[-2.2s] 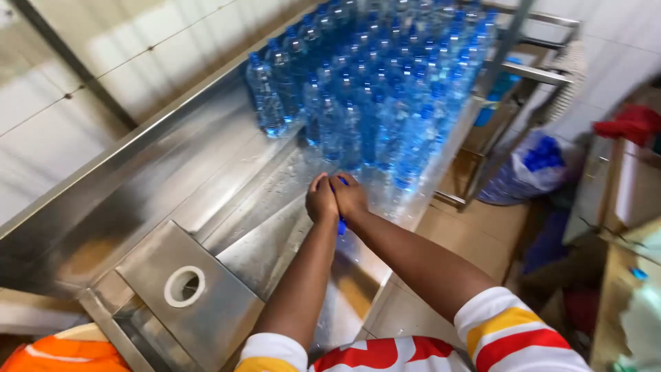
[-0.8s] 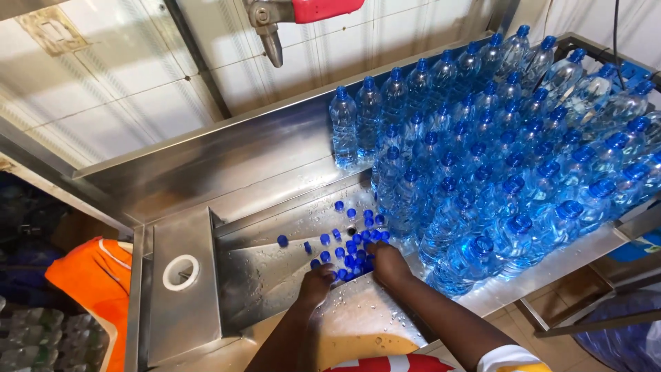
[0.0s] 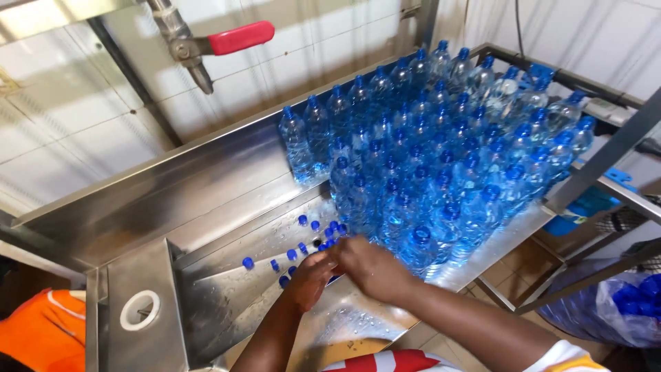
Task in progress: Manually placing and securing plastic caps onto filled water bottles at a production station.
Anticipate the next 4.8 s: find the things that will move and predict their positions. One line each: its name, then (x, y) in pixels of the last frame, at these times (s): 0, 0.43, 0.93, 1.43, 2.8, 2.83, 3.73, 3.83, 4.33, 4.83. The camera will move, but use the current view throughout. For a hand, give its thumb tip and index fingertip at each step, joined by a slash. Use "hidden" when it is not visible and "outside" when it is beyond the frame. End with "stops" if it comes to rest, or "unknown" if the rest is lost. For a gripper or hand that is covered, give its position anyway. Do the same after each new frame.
filled clear blue water bottle: (416, 258) (410, 264) (372, 269) (241, 270) (232, 262) (234, 255) (139, 242) (143, 237) (63, 250) (80, 262)
left hand: (333, 254)/(347, 253) (307, 256)/(318, 252) (279, 270)/(293, 277) (179, 291)/(192, 281) (178, 273)/(192, 270) (179, 274)/(185, 267) (204, 244)/(133, 208) (203, 247)/(154, 230) (91, 235)/(32, 249) (103, 256)/(38, 271)
right hand: (337, 265)/(335, 253) (414, 232)/(412, 234) (366, 234)/(357, 231) (295, 205)/(282, 195) (297, 199)/(296, 205) (296, 185)/(297, 200) (137, 239)/(158, 230) (142, 232)/(173, 228) (275, 282)/(273, 270) (298, 260)/(301, 255)

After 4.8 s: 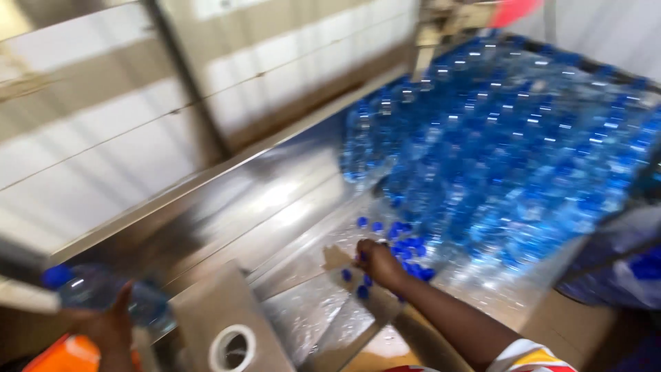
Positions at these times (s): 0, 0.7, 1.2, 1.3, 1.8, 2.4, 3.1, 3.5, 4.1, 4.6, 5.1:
filled clear blue water bottle: hidden (512, 230) (517, 245) (505, 266) (368, 279) (312, 308) (168, 258) (167, 267) (156, 265) stops
filled clear blue water bottle: hidden hidden hidden hidden hidden hidden hidden hidden hidden (433, 207) (441, 228)
left hand: (134, 285)/(55, 312) (227, 286)/(194, 294) (302, 277)/(289, 273) (323, 282)/(314, 272) (287, 287)/(283, 279) (236, 312)/(255, 302) (222, 259)/(174, 267) (222, 247)/(199, 245) (218, 265)/(195, 275) (293, 267)/(273, 261) (328, 282)/(331, 282)
right hand: (354, 264)/(359, 258) (495, 178)/(501, 187) (482, 203)/(484, 197) (461, 222)/(457, 221) (393, 214)/(379, 212) (363, 220)/(367, 225) (182, 220)/(187, 205) (160, 248)/(161, 229) (339, 271)/(342, 273) (418, 170)/(421, 158) (421, 202)/(419, 200)

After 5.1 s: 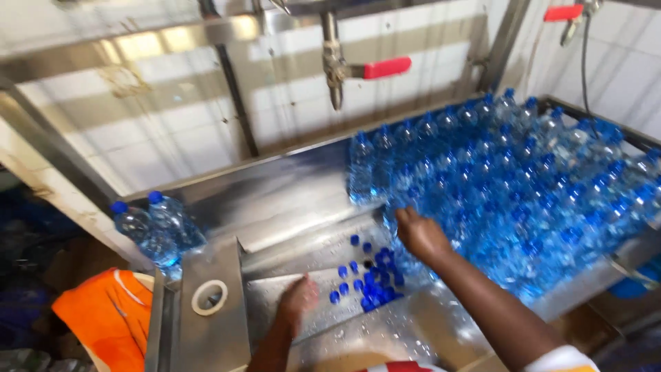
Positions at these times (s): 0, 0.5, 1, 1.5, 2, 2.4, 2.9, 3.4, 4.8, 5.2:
filled clear blue water bottle: (407, 248) (318, 266) (288, 269) (266, 234) (230, 192) (214, 213) (208, 209) stops
filled clear blue water bottle: hidden hidden hidden hidden hidden hidden hidden (410, 220) (306, 262) (308, 256)
left hand: (306, 278)/(311, 281) (261, 304)/(271, 267) (251, 282)/(249, 276) (252, 267)/(233, 236) (263, 229)/(251, 213) (270, 228)/(257, 231) (251, 231)/(231, 223) (286, 257)/(256, 246) (254, 276)/(258, 270) (249, 268)/(266, 271)
right hand: (402, 225)/(400, 223) (368, 231)/(361, 225) (340, 212)/(343, 233) (333, 206)/(340, 229) (242, 166)/(246, 160) (209, 202)/(215, 192) (328, 292)/(332, 282) (407, 190)/(417, 186) (361, 228)/(355, 223) (354, 203)/(355, 216)

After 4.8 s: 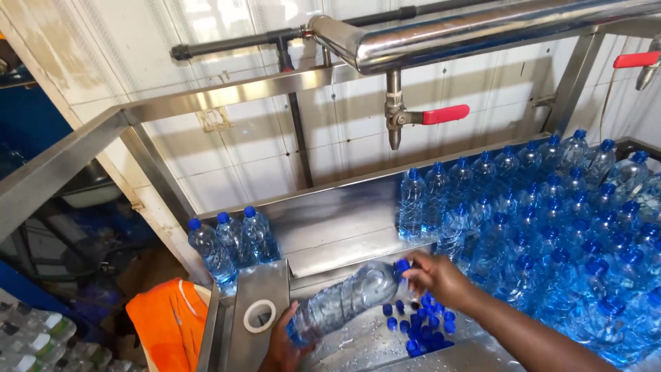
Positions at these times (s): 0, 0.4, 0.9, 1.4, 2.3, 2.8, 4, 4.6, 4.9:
filled clear blue water bottle: (346, 300) (349, 294) (354, 289) (323, 234) (287, 236) stops
filled clear blue water bottle: (411, 206) (411, 206) (411, 206) (411, 206) (411, 206) (409, 206) (366, 290) (354, 289) (353, 287)
left hand: (295, 307)/(299, 301) (291, 298)/(307, 303) (327, 331)/(318, 305) (322, 292)/(298, 263) (315, 299)/(293, 270) (310, 298)/(290, 269) (314, 286)/(323, 291) (303, 296)/(315, 293) (299, 295)/(315, 297)
right hand: (405, 271)/(398, 264) (399, 244)/(399, 258) (406, 253)/(400, 271) (312, 211)/(320, 213) (380, 324)/(380, 306) (416, 169)/(428, 160) (419, 255)/(405, 253) (409, 265)/(417, 257) (404, 244)/(404, 253)

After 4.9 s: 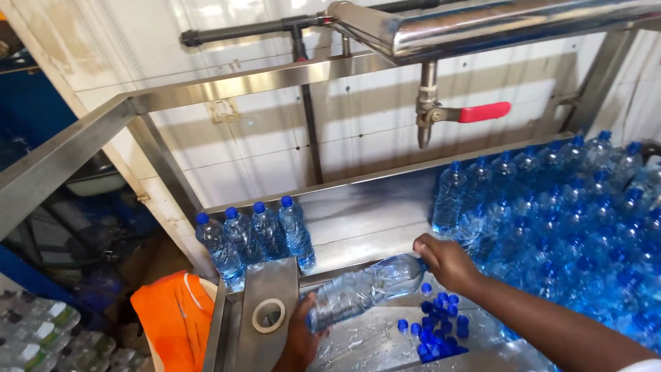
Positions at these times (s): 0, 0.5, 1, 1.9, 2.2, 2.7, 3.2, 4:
filled clear blue water bottle: (366, 289) (356, 302) (358, 262) (322, 225) stops
filled clear blue water bottle: hidden hidden hidden (467, 239) (467, 239) (468, 245) (458, 266) (371, 301)
left hand: (308, 295)/(324, 297) (302, 293)/(314, 301) (337, 308)/(318, 270) (324, 302)/(302, 268) (319, 306)/(299, 274) (320, 307)/(301, 276) (319, 297)/(299, 269) (314, 306)/(342, 308)
right hand: (419, 246)/(418, 255) (413, 280)/(417, 273) (396, 218)/(404, 237) (383, 303)/(379, 287) (400, 323)/(396, 310) (481, 211)/(484, 205) (456, 225)/(454, 241) (426, 237)/(404, 248)

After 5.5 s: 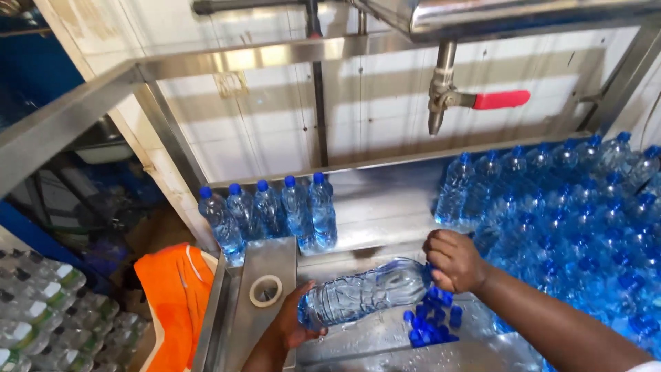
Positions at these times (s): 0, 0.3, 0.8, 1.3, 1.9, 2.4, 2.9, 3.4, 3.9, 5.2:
filled clear blue water bottle: (365, 292) (382, 291) (365, 218) (348, 210) stops
filled clear blue water bottle: hidden hidden hidden hidden hidden (603, 363) (574, 367) (396, 337) (357, 299) (352, 334)
left hand: (312, 280)/(327, 291) (355, 331)/(350, 294) (333, 295)/(314, 258) (327, 306)/(308, 267) (312, 304)/(295, 267) (318, 294)/(302, 273) (340, 333)/(328, 314) (332, 323)/(337, 318) (294, 319)/(301, 297) (292, 315)/(306, 333)
right hand: (434, 275)/(429, 261) (431, 260)/(444, 275) (350, 199)/(354, 198) (390, 227)/(395, 226) (449, 282)/(440, 285) (633, 318)/(643, 308) (576, 336)/(578, 342) (466, 309)/(450, 296) (432, 266)/(419, 241) (435, 332)/(435, 307)

